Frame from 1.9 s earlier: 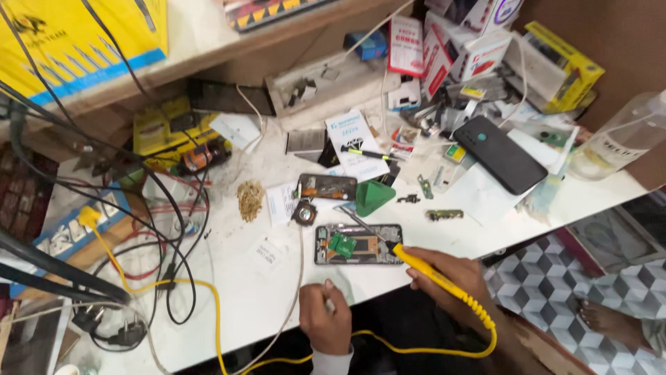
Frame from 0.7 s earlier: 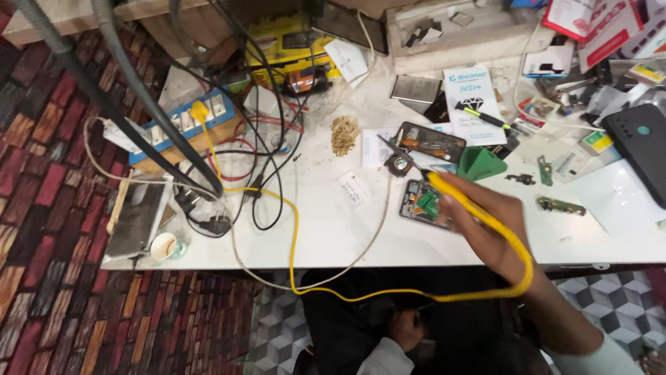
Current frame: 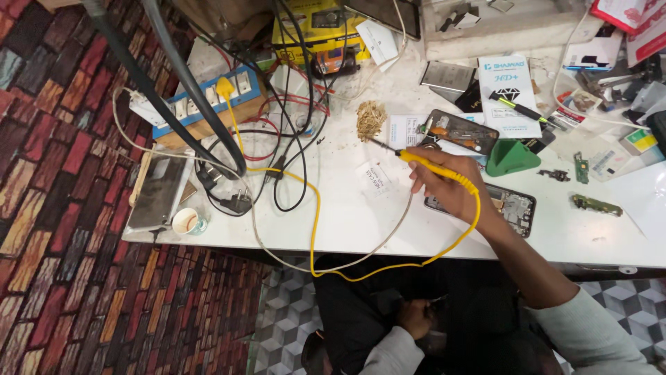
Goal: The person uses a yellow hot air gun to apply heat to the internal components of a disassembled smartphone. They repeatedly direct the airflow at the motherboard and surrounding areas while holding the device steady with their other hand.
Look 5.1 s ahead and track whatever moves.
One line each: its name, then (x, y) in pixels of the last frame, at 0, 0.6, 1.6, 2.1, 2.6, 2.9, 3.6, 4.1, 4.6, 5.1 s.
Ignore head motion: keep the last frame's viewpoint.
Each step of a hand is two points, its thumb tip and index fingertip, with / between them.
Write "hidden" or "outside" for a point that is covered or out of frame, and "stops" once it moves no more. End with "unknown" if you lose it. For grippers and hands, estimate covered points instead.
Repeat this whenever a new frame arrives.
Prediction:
yellow soldering iron: (416, 159) (412, 156) (408, 147) (412, 152) (501, 291) (505, 294) (506, 276) (507, 268) (500, 253) (480, 247)
left hand: (431, 310)/(429, 307) (432, 309)/(430, 304) (430, 313)/(428, 308) (432, 312)/(430, 307) (424, 321)/(423, 314) (421, 327)/(420, 319) (418, 327)/(415, 324) (416, 330)/(413, 325) (412, 334)/(409, 331) (422, 335)/(417, 329)
right hand: (415, 165)/(407, 151) (405, 160)/(398, 147) (401, 149)/(394, 140) (406, 156)/(397, 143) (494, 303)/(503, 275) (500, 301)/(511, 282) (503, 285)/(510, 264) (502, 276)/(510, 253) (499, 277)/(500, 239) (475, 271)/(475, 239)

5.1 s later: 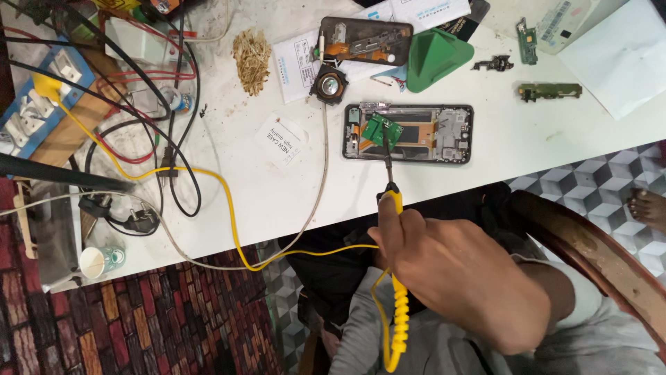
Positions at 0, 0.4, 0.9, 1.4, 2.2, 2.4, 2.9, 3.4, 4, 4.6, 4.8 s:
yellow soldering iron: (394, 208) (395, 220) (399, 235) (369, 248) (345, 252) (329, 257) (296, 257) (216, 178) (234, 172) (327, 248) (328, 244)
left hand: (410, 232)/(407, 226) (417, 234)/(410, 226) (451, 315)/(440, 287) (403, 308)/(351, 260) (344, 307)/(333, 289) (334, 303)/(313, 291) (300, 273)/(279, 253) (221, 183)/(207, 166) (234, 179)/(220, 161) (326, 267)/(316, 245) (328, 260)/(319, 240)
right hand: (388, 247)/(389, 197) (383, 251)/(392, 204) (384, 249)/(404, 225) (370, 290)/(372, 252) (355, 267)/(337, 256) (338, 277)/(321, 266) (341, 298)/(324, 247) (511, 210)/(499, 187) (433, 183)/(429, 146) (419, 191)/(436, 114) (422, 180)/(436, 115)

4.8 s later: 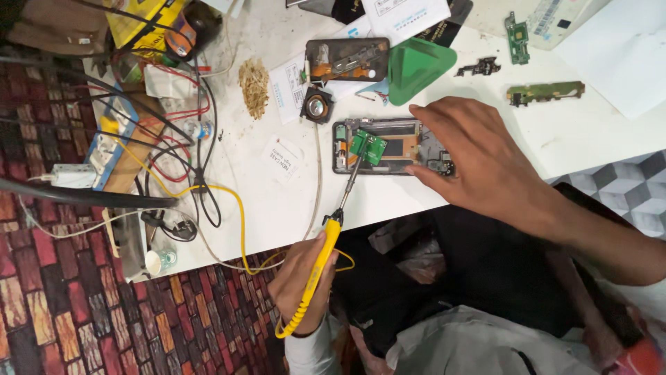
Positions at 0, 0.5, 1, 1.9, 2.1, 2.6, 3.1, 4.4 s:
yellow soldering iron: (330, 235) (329, 234) (331, 232) (312, 212) (310, 209) (301, 188) (299, 175) (340, 218)
left hand: (332, 249)/(319, 231) (331, 250)/(321, 230) (332, 248)/(323, 228) (313, 235)/(312, 201) (308, 232)/(308, 201) (292, 210)/(303, 178) (293, 195)/(302, 165) (346, 243)/(337, 209)
right hand: (415, 173)/(416, 108) (417, 161)/(423, 103) (419, 161)/(424, 104) (420, 160)/(423, 103) stops

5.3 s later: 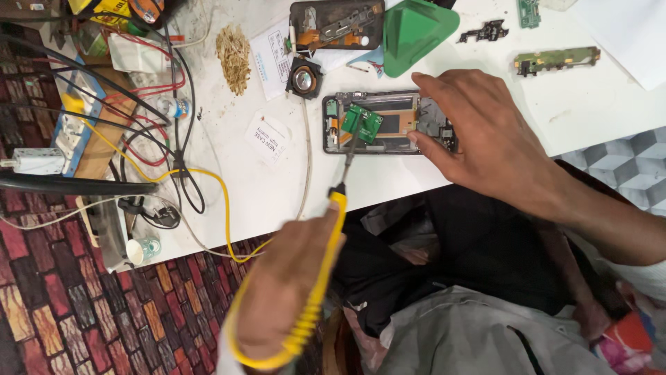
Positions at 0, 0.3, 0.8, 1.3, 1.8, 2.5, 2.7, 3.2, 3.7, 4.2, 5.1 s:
yellow soldering iron: (337, 210) (355, 218) (325, 225) (327, 222) (322, 211) (284, 218) (292, 184) (293, 164) (271, 185) (265, 191) (276, 187)
left hand: (340, 246)/(336, 202) (358, 246)/(350, 214) (329, 244)/(313, 219) (332, 242)/(315, 215) (325, 235)/(314, 198) (279, 230)/(273, 204) (298, 196)/(288, 177) (302, 175)/(282, 159) (281, 197)/(265, 174) (273, 203)/(257, 181) (286, 201)/(270, 181)
right hand: (416, 139)/(417, 78) (417, 140)/(417, 77) (417, 140)/(417, 79) (418, 142)/(416, 80) (417, 139)/(416, 78) (431, 140)/(430, 87) (446, 122)/(453, 83) (448, 120)/(452, 64) (460, 125)/(473, 65) (460, 131)/(470, 67) (495, 140)/(487, 91)

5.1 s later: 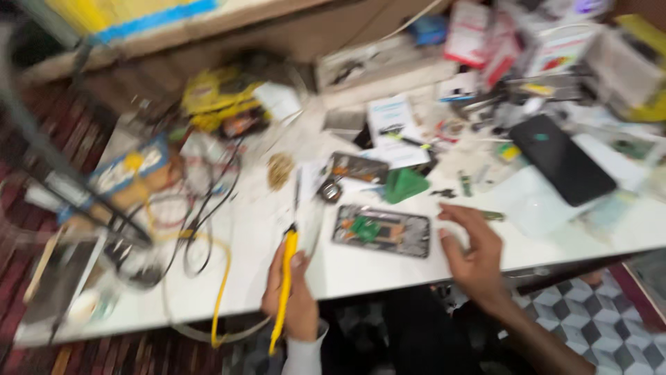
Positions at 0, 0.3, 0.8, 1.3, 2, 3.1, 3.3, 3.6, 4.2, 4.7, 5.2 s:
yellow soldering iron: (290, 248) (286, 238) (254, 218) (261, 225) (278, 228) (277, 228) (274, 230) (275, 230) (277, 227) (341, 297) (340, 292)
left hand: (296, 258)/(285, 244) (285, 253)/(275, 239) (259, 220)/(251, 207) (267, 236)/(258, 225) (283, 233)/(271, 221) (283, 234)/(271, 224) (280, 235)/(271, 223) (280, 236)/(266, 227) (280, 240)/(271, 225) (344, 307)/(335, 284) (341, 303)/(333, 280)
right hand: (445, 232)/(443, 204) (451, 227)/(451, 200) (450, 219)/(451, 193) (445, 222)/(446, 200) (439, 225)/(436, 205) (449, 222)/(448, 204) (449, 223)/(449, 205) (447, 225)/(447, 206) (448, 227)/(448, 213) (443, 230)/(443, 214) (443, 233)/(444, 216)

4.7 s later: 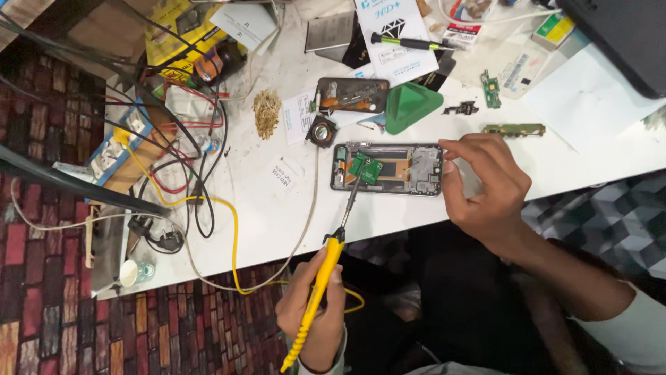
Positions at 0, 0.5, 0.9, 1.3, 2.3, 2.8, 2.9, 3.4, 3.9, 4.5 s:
yellow soldering iron: (330, 258) (330, 252) (333, 252) (350, 246) (328, 205) (322, 208) (312, 211) (293, 235) (295, 231) (301, 238)
left hand: (335, 268)/(321, 247) (332, 263)/(321, 241) (335, 262)/(323, 241) (345, 267)/(343, 240) (323, 228)/(332, 192) (315, 228)/(327, 195) (306, 230)/(312, 199) (298, 244)/(286, 228) (294, 236)/(288, 222) (300, 237)/(296, 227)

